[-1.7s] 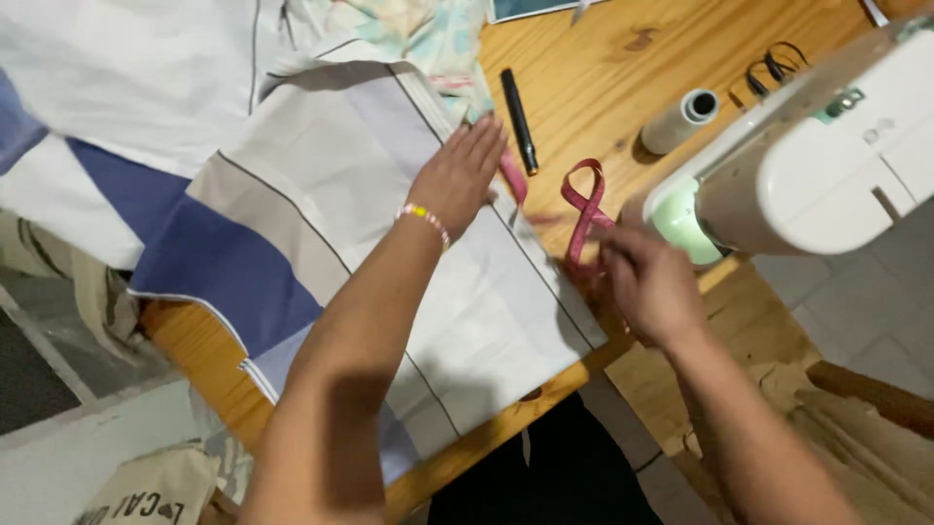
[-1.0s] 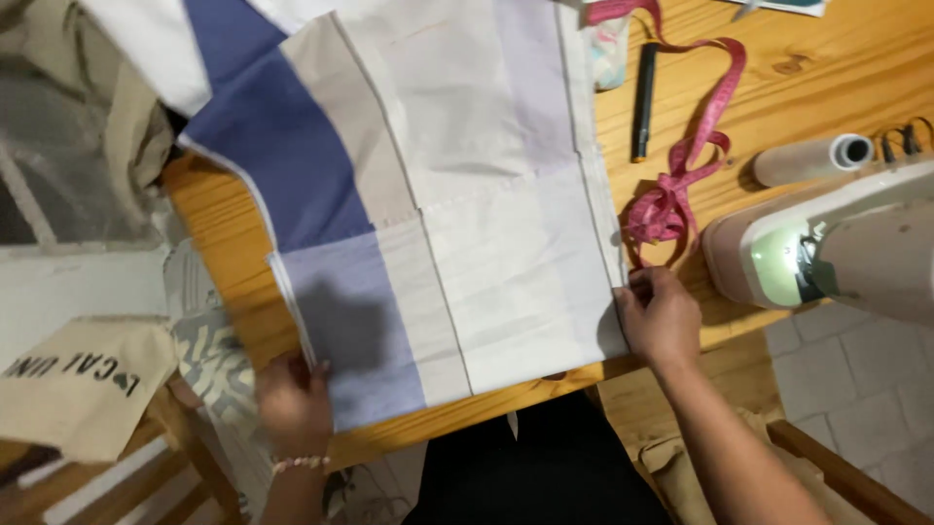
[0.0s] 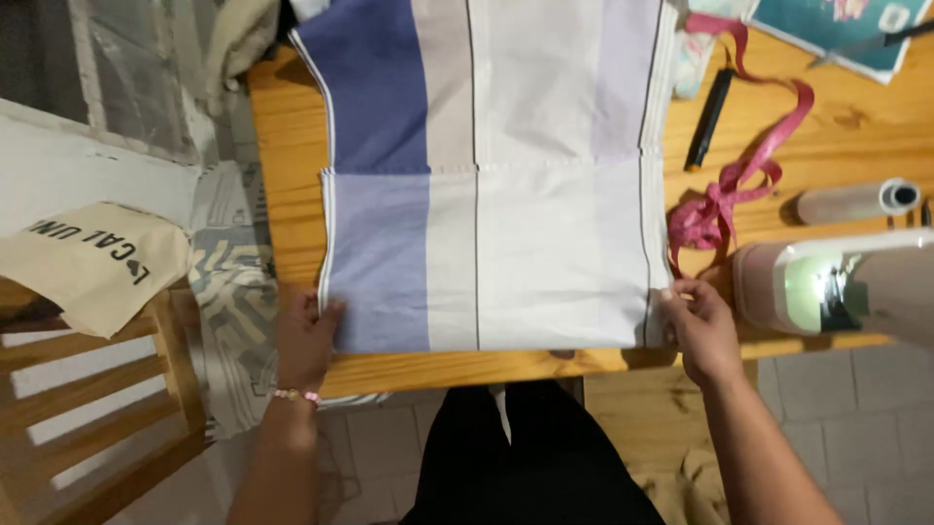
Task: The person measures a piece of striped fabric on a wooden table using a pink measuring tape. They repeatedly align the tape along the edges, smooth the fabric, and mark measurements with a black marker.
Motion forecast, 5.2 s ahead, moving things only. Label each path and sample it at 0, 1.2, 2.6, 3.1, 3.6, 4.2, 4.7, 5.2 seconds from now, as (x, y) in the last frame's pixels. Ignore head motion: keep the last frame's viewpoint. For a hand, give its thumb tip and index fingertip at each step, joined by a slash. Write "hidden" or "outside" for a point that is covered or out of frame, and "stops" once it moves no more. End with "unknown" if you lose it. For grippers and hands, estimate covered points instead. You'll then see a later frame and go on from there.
pink measuring tape: (721, 197) (721, 197) (704, 235) (809, 173) (761, 180) (736, 185) stops
left hand: (335, 300)/(327, 299) (414, 345)/(374, 284) (614, 247)/(697, 250) (819, 160)/(875, 65) (652, 269)/(647, 269) (644, 180)/(636, 180) (648, 224)/(663, 198) (639, 239)/(659, 194)
right hand: (668, 292)/(673, 290) (566, 325)/(606, 262) (702, 341)/(706, 341) (739, 360)/(737, 353) (658, 299)/(659, 294) (655, 256)/(661, 237) stops

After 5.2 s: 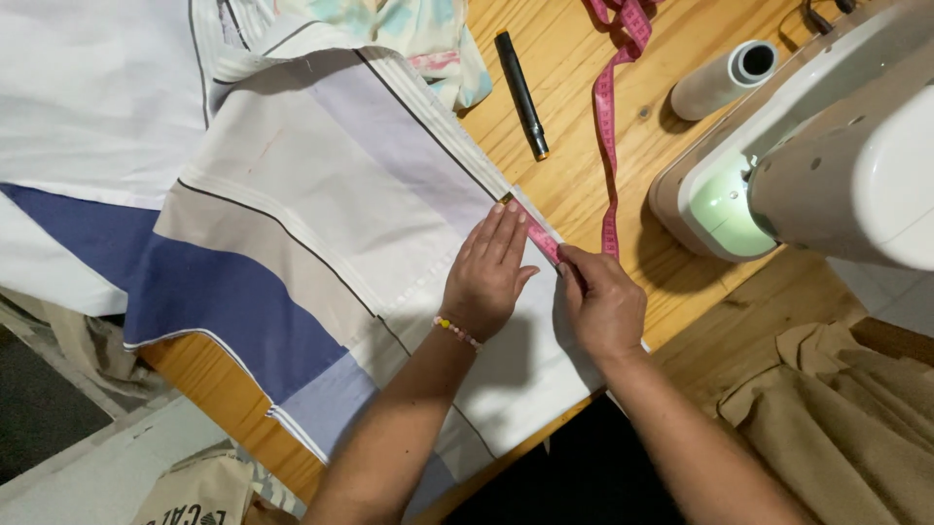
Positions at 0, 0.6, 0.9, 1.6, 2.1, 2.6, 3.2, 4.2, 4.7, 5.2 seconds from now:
pink measuring tape: (606, 139) (625, 163) (640, 175) (607, 223) (607, 223) (609, 225) (608, 224) (602, 217) (597, 211) (601, 206)
left hand: (542, 264)/(525, 218) (537, 261)/(529, 219) (531, 249)/(527, 215) (572, 265)/(532, 215) (572, 264)/(532, 218) (573, 265)/(531, 217) (572, 262)/(531, 218) (537, 234)/(525, 212) (510, 214)/(507, 188) (474, 184)/(492, 183)
right hand: (564, 267)/(562, 247) (605, 298)/(606, 294) (635, 333)/(635, 338) (639, 363)/(634, 382) (636, 362)/(628, 379) (641, 361)/(632, 382) (641, 365)/(629, 377) (644, 356)/(637, 367) (659, 343)/(651, 352) (670, 313)/(676, 330)

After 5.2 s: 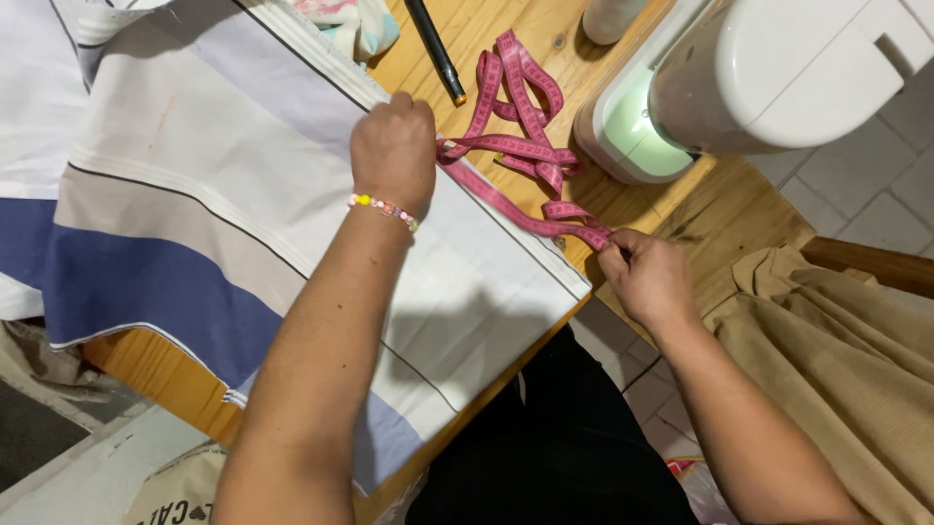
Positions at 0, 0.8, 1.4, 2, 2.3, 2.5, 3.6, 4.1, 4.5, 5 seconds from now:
striped fabric: (299, 241) (299, 241) (299, 241) (299, 241) (299, 241) (299, 241) (322, 287) (313, 291) (312, 292) (302, 271)
pink measuring tape: (525, 149) (529, 122) (528, 125) (530, 128) (532, 128) (532, 128) (489, 127) stops
left hand: (400, 142)/(417, 138) (414, 197)/(404, 200) (410, 192)/(400, 192) (356, 287)/(332, 277) (349, 295)/(329, 281) (337, 312)/(314, 295) (265, 393)/(255, 396) (278, 409)/(264, 394) (278, 427)/(275, 418) (220, 389)/(217, 383)
right hand: (610, 250)/(617, 267) (603, 219)/(602, 214) (603, 218)/(602, 216) (605, 223)/(604, 219) (606, 220)/(607, 213) (605, 221)/(616, 202) (443, 173)/(439, 167) (462, 181)/(442, 177) (477, 198)/(473, 193) (440, 146)/(439, 137)

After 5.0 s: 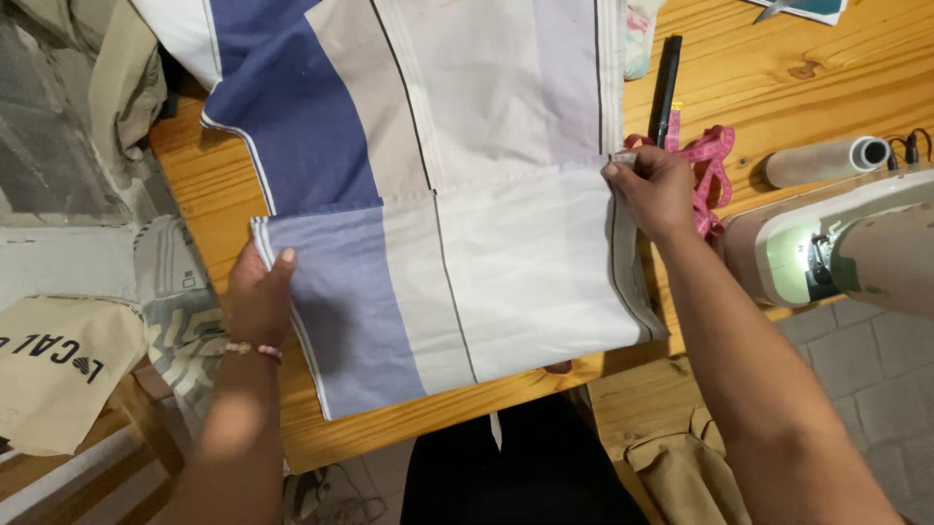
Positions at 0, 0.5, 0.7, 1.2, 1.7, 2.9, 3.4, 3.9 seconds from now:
left hand: (283, 246)/(280, 239) (295, 249)/(282, 261) (318, 315)/(297, 304) (334, 406)/(334, 402) (333, 410)/(335, 417) (345, 428)/(328, 414) (346, 430)/(338, 432) (346, 433)/(336, 433)
right hand: (609, 168)/(613, 161) (606, 166)/(628, 156) (626, 209)/(644, 195) (643, 324)/(648, 313) (678, 321)/(672, 319) (695, 335)/(686, 336) (675, 338)/(673, 338) (688, 350)/(684, 334)

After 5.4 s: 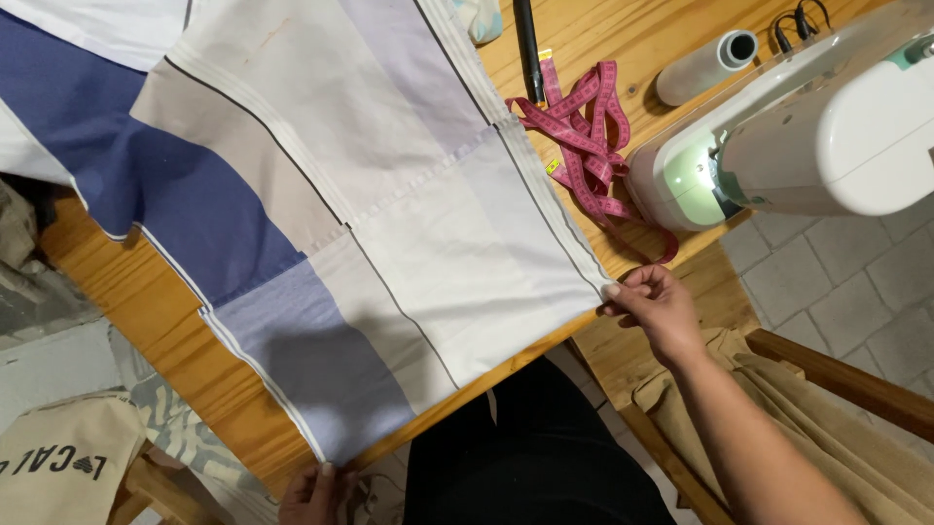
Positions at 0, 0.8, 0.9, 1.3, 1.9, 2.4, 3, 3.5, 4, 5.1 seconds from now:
pink measuring tape: (588, 143) (588, 143) (588, 143) (588, 143) (588, 143) (588, 143) (588, 143) (588, 143) (585, 93) (598, 115)
left hand: (327, 465)/(332, 471) (370, 421)/(355, 391) (412, 402)/(376, 356) (417, 406)/(351, 346) (363, 350)/(305, 289) (306, 337)/(215, 302) (434, 373)/(388, 315) (402, 401)/(320, 365) (487, 279)/(466, 208) (535, 218)/(515, 132)
right hand: (609, 287)/(631, 285) (542, 303)/(531, 283) (492, 318)/(487, 262) (470, 314)/(466, 243) (443, 256)/(447, 183) (469, 227)/(493, 143) (402, 332)/(392, 268) (475, 332)/(499, 252) (554, 128)/(555, 119) (573, 192)/(584, 160)

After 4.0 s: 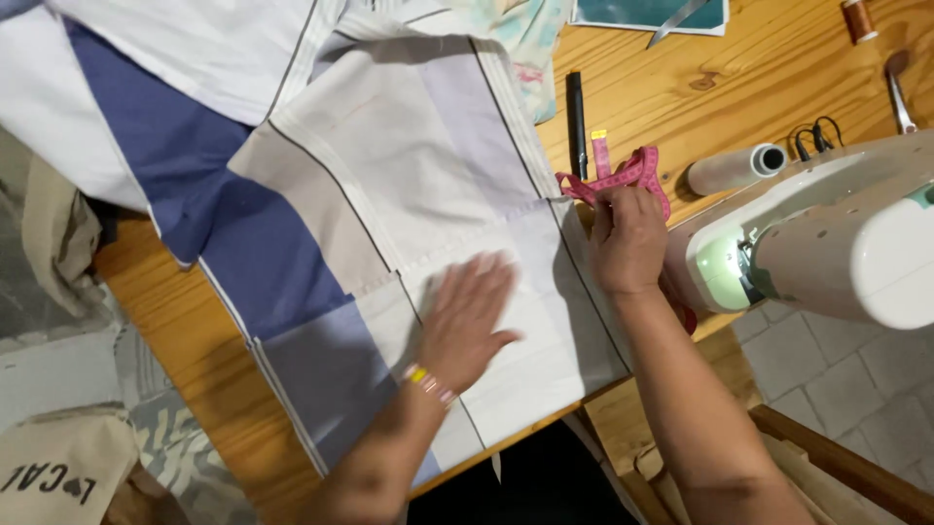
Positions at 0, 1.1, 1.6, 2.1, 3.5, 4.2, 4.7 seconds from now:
pink measuring tape: (628, 178) (635, 197) (641, 206) (630, 247) (652, 204) (650, 260) (661, 258)
left hand: (527, 338)/(514, 270) (572, 284)/(561, 204) (622, 251)/(610, 247) (567, 224)/(564, 221) (638, 145)/(715, 89) (566, 215)/(574, 201) (563, 216)/(577, 196)
right hand: (596, 205)/(599, 198) (608, 263)/(621, 236) (633, 286)/(644, 263) (634, 330)/(624, 297) (606, 213)/(618, 212) (560, 217)/(549, 233) (569, 215)/(568, 233)

